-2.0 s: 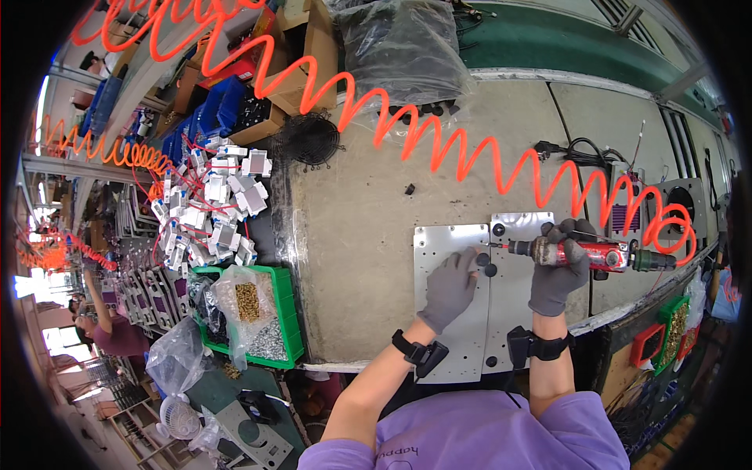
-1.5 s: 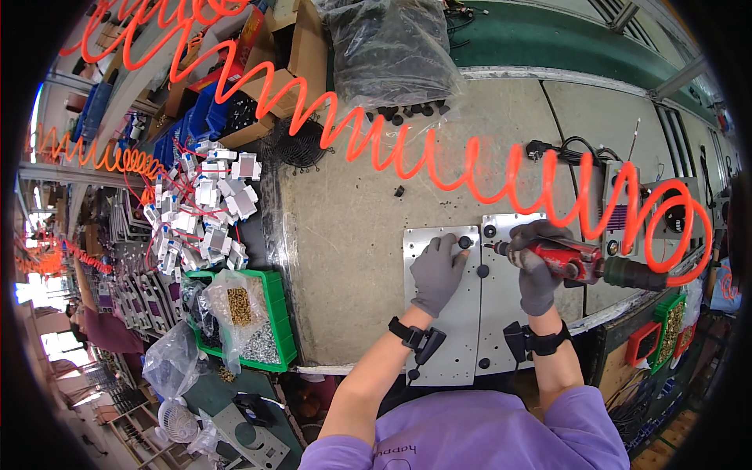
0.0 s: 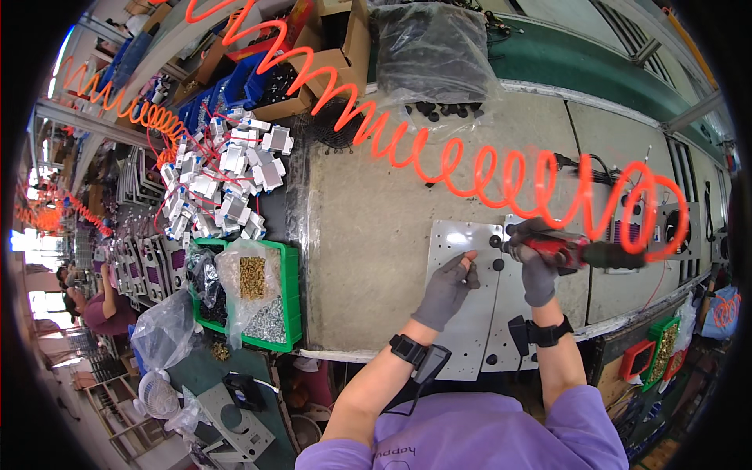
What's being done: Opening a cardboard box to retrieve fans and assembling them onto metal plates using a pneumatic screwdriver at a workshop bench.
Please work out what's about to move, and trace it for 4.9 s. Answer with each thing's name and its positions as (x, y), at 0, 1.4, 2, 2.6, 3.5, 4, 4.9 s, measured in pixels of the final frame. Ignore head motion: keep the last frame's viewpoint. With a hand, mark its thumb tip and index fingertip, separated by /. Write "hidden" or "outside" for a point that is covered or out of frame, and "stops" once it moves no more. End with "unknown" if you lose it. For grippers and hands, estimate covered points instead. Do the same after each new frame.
red pneumatic screwdriver: (564, 250) (584, 265) (523, 240) (472, 226) (455, 259) (384, 313) (391, 376)
round black rubber foot: hidden (468, 270) (437, 235) (426, 239) (411, 245) stops
left hand: (465, 258)/(476, 256) (469, 269)/(456, 257) (442, 244)/(433, 234) (439, 247)/(432, 234) (346, 349)/(350, 341) (272, 326)/(263, 319) (235, 346)/(231, 348)
right hand: (516, 248)/(519, 233) (550, 265)/(564, 235) (472, 242)/(471, 229) (433, 237)/(432, 223) (412, 268)/(412, 247) (363, 321)/(363, 305) (415, 403)/(415, 372)

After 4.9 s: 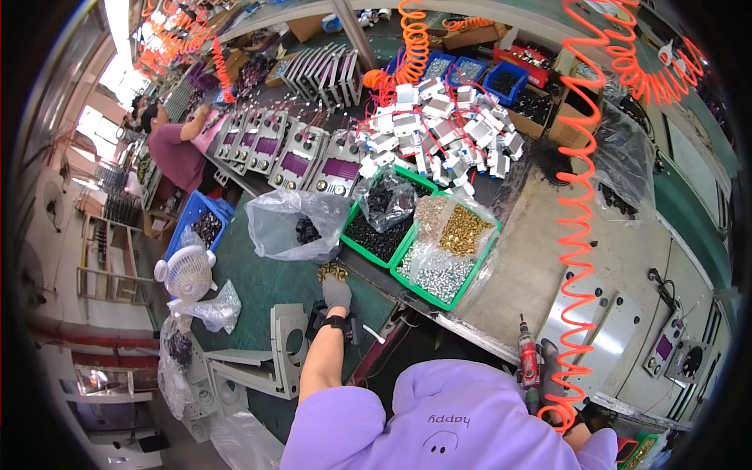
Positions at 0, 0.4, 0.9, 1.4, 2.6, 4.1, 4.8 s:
red pneumatic screwdriver: (529, 362) (516, 381) (515, 419) (514, 438) (481, 428) (484, 394) (486, 421)
left hand: (342, 279)/(334, 277) (332, 275)/(335, 277) (420, 307)/(427, 310) (530, 387)/(531, 391) (514, 403)/(516, 405) (493, 367)/(495, 368) (520, 391)/(515, 396)
right hand: (537, 389)/(550, 363) (519, 392)/(531, 366) (502, 434)/(507, 411) (492, 452)/(509, 433) (470, 446)/(486, 427) (478, 410)/(488, 406) (478, 434)/(490, 428)

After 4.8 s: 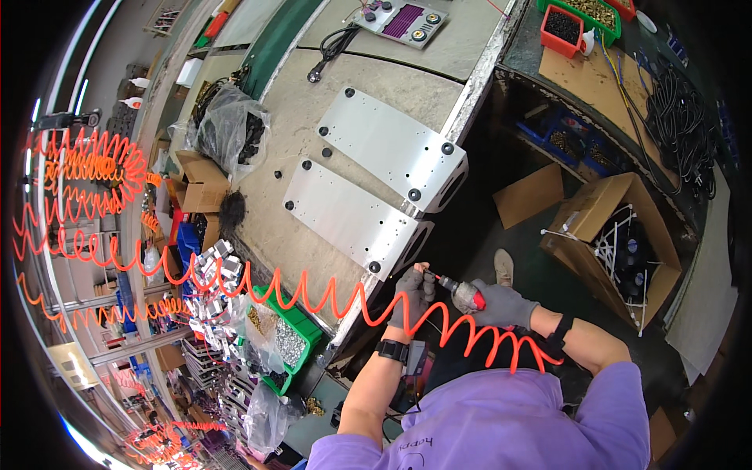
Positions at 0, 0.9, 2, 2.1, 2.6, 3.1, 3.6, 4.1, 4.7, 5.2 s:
red pneumatic screwdriver: (469, 297) (475, 243) (365, 311) (290, 290) stops
L-shaped grey metal plate: (350, 219) (349, 213) (343, 214) (343, 214) (355, 219) (376, 260) (335, 276) (300, 211) (303, 187) (303, 187)
L-shaped grey metal plate: (391, 147) (391, 147) (391, 147) (391, 147) (386, 144) (419, 159) (305, 152) (353, 147) (356, 157) (356, 157)
round black rubber foot: (307, 164) (308, 163) (302, 165) (302, 165) (303, 176) (291, 220) (271, 221) hidden hidden hidden
round black rubber foot: (289, 204) (290, 202) (284, 206) (284, 206) (285, 220) (271, 265) (241, 259) hidden hidden hidden
left hand: (418, 264)/(428, 267) (429, 214)/(437, 210) (436, 340)/(442, 333) (438, 331)/(441, 323) (425, 266)/(421, 265) (442, 326)/(440, 320) (322, 333)/(335, 325) (291, 248)/(287, 242) (406, 279)/(397, 268) (467, 262)/(468, 258)
right hand: (473, 317)/(478, 293) (477, 265)/(481, 241) (374, 319)/(369, 294) (365, 301)/(354, 275) (443, 164)/(442, 165) (480, 147)/(475, 134) (294, 130)/(312, 137) (395, 188)/(388, 186) (443, 249)/(434, 236) (511, 205)/(510, 192)

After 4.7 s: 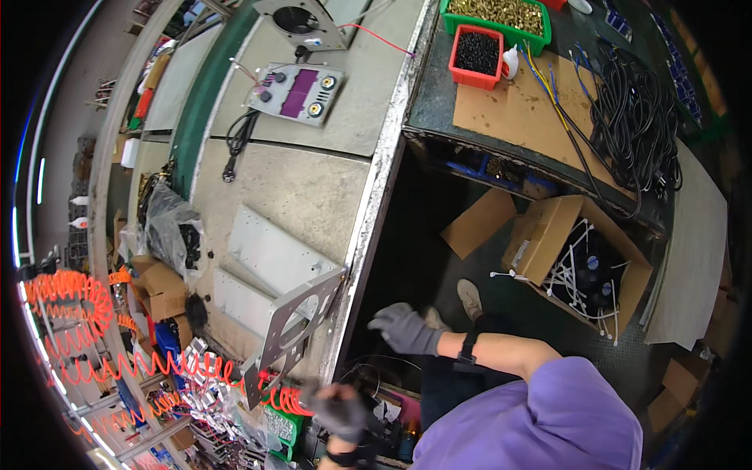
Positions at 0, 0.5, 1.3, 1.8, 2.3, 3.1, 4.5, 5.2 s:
L-shaped grey metal plate: (284, 258) (284, 258) (284, 258) (284, 258) (284, 258) (284, 258) (268, 263) (232, 273)
flat brown cardboard piece: (478, 222) (477, 216) (488, 207) (489, 207) hidden hidden hidden hidden
left hand: (346, 385)/(335, 381) (418, 325)/(419, 321) (410, 313)/(410, 310) (415, 313)/(416, 308) (415, 315)/(416, 310) (390, 396)/(392, 390) (272, 368)/(264, 359) outside
right hand: (385, 333)/(373, 323) (460, 241)/(456, 227) (480, 211)/(480, 209) (472, 211)/(470, 208) (509, 208)/(514, 200) (420, 445)/(391, 407) (290, 323)/(280, 327) (226, 434)/(217, 431)

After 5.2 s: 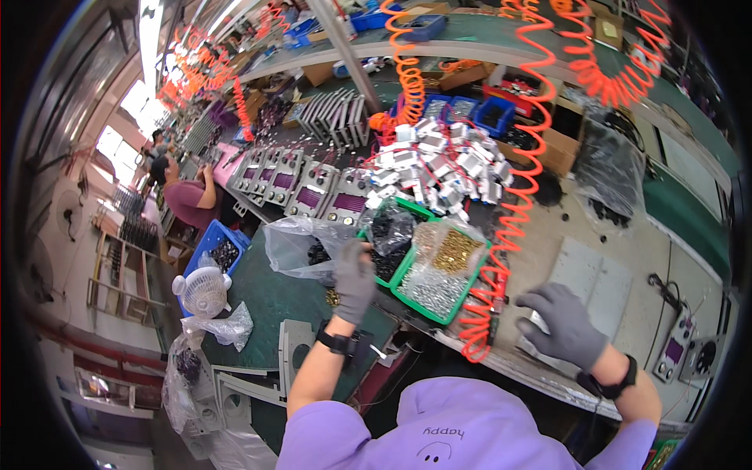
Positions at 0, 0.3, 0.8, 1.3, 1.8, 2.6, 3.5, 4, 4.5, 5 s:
L-shaped grey metal plate: (605, 300) (605, 300) (605, 300) (605, 300) (605, 300) (605, 300) (604, 319) (600, 320) stops
handful of black plastic fittings: hidden (325, 247) (317, 252) (330, 253) (319, 254) (431, 301) (556, 393) (554, 399) hidden hidden
small black plastic nuts: hidden hidden hidden (389, 215) (391, 230) (500, 232) (595, 354) (587, 359) (579, 362) (571, 366)
left hand: (367, 261)/(368, 249) (316, 252)/(316, 246) (344, 250)/(333, 236) (329, 238)/(328, 239) (302, 246)/(310, 242) (419, 287)/(436, 279) (561, 383)/(561, 374) (559, 381)/(561, 376) stops
right hand: (524, 324)/(523, 303) (391, 243)/(380, 235) (397, 231)/(390, 224) (391, 210)/(386, 211) (393, 237)/(396, 235) (505, 229)/(499, 233) (601, 352)/(590, 349) (585, 361)/(577, 357) (574, 368)/(568, 364) (573, 367)/(567, 364)

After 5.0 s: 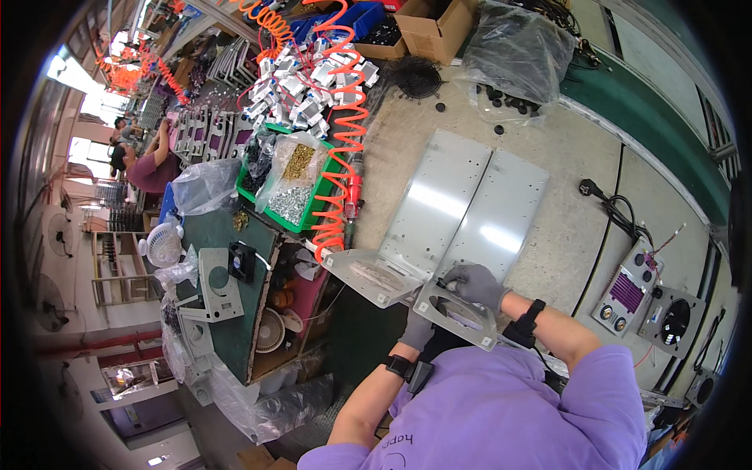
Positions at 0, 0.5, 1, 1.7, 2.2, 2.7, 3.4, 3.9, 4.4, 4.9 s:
left hand: (437, 296)/(439, 293) (437, 294)/(439, 289) (437, 293)/(440, 286) (439, 293)/(441, 285) (440, 294)/(441, 287) (441, 292)/(441, 286) (441, 292)/(442, 286) (441, 283)/(442, 278) stops
right hand: (453, 288)/(449, 282) (447, 286)/(446, 280) (446, 285)/(448, 281) (453, 287)/(447, 280) (447, 280)/(442, 274) (443, 280)/(455, 283) (450, 284)/(445, 278) (444, 280)/(452, 278) (450, 272)/(453, 276) (456, 273)/(449, 271)

